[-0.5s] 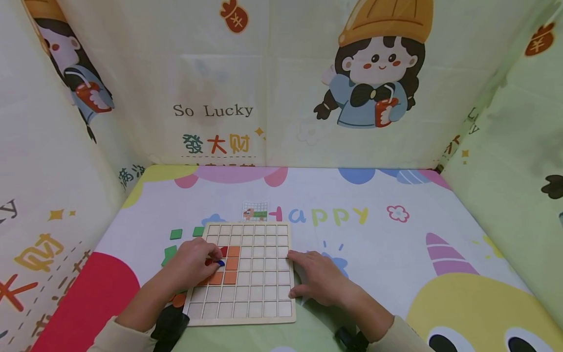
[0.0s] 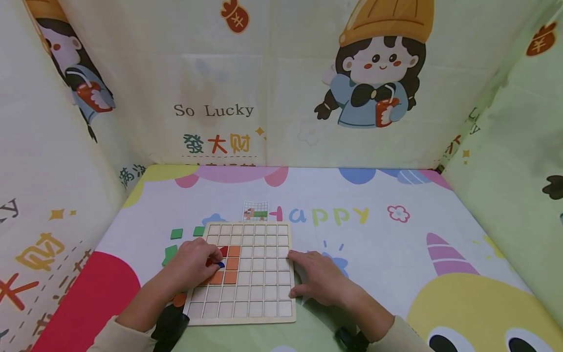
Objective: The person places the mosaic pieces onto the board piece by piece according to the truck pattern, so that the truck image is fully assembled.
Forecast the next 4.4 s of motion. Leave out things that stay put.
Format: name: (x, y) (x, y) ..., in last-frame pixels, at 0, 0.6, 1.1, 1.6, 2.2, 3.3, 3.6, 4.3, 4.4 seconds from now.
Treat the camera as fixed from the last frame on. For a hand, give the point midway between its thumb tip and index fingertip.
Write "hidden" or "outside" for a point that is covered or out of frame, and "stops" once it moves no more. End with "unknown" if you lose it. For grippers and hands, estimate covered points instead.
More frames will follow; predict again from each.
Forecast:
left hand: (219, 270) (218, 271) (214, 269) (216, 271) (217, 271) (201, 267) (189, 266) (173, 265) (172, 265)

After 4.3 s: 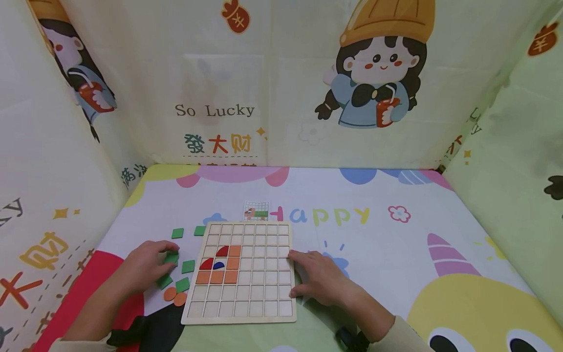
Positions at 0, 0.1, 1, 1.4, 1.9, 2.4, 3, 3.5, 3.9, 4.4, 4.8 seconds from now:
green square tile: (172, 258) (172, 258) (172, 259) (173, 258) (188, 256) (213, 261) (231, 269) (240, 275) (243, 278) stops
left hand: (175, 264) (174, 264) (170, 264) (171, 263) (187, 262) (213, 269) (230, 274) (240, 278) (243, 280) stops

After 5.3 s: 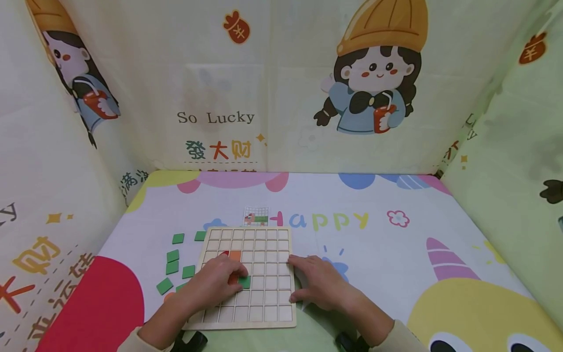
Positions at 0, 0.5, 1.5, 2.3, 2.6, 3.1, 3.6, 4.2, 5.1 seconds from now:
green square tile: (172, 256) (172, 256) (172, 256) (172, 256) (173, 255) (173, 255) (176, 253) (199, 253) (229, 269)
left hand: (243, 287) (235, 277) (170, 261) (168, 259) (168, 259) (167, 260) (172, 258) (196, 259) (227, 275)

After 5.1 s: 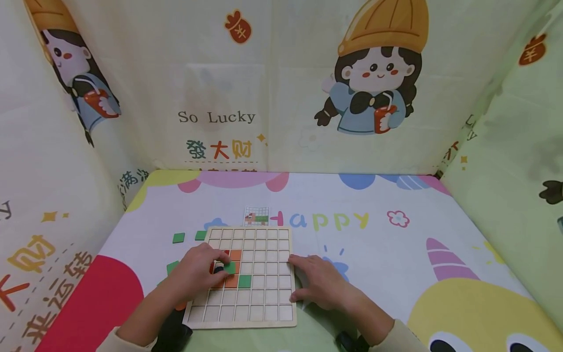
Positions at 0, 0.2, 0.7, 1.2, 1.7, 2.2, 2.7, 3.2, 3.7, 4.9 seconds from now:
green square tile: (230, 268) (235, 270) (247, 277) (256, 279) stops
left hand: (227, 274) (234, 275) (245, 281) (254, 283) (259, 285) (258, 285) (252, 280) (231, 269) (199, 275) (188, 278)

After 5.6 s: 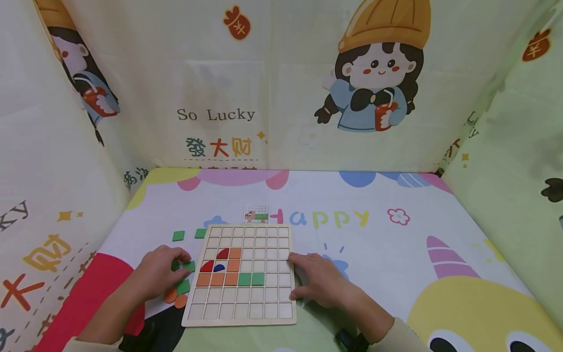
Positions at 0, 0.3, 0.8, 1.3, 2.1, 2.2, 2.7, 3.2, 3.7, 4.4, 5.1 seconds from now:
green square tile: (189, 267) (190, 260) (216, 264) (237, 266) (260, 273) (262, 274) (270, 278) stops
left hand: (187, 274) (188, 269) (215, 274) (237, 272) (261, 278) (264, 278) (272, 282) (274, 282) (273, 283) (267, 280) (231, 266)

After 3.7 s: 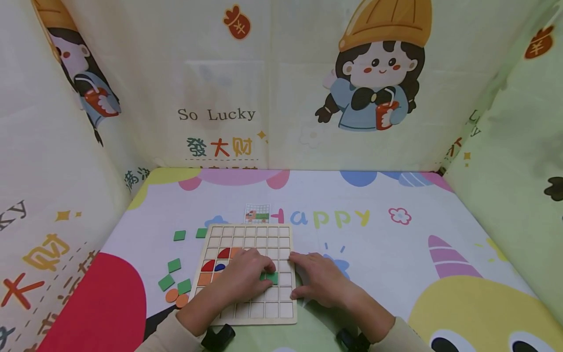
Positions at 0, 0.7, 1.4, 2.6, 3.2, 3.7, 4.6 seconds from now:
left hand: (274, 283) (268, 279) (232, 265) (171, 268) stops

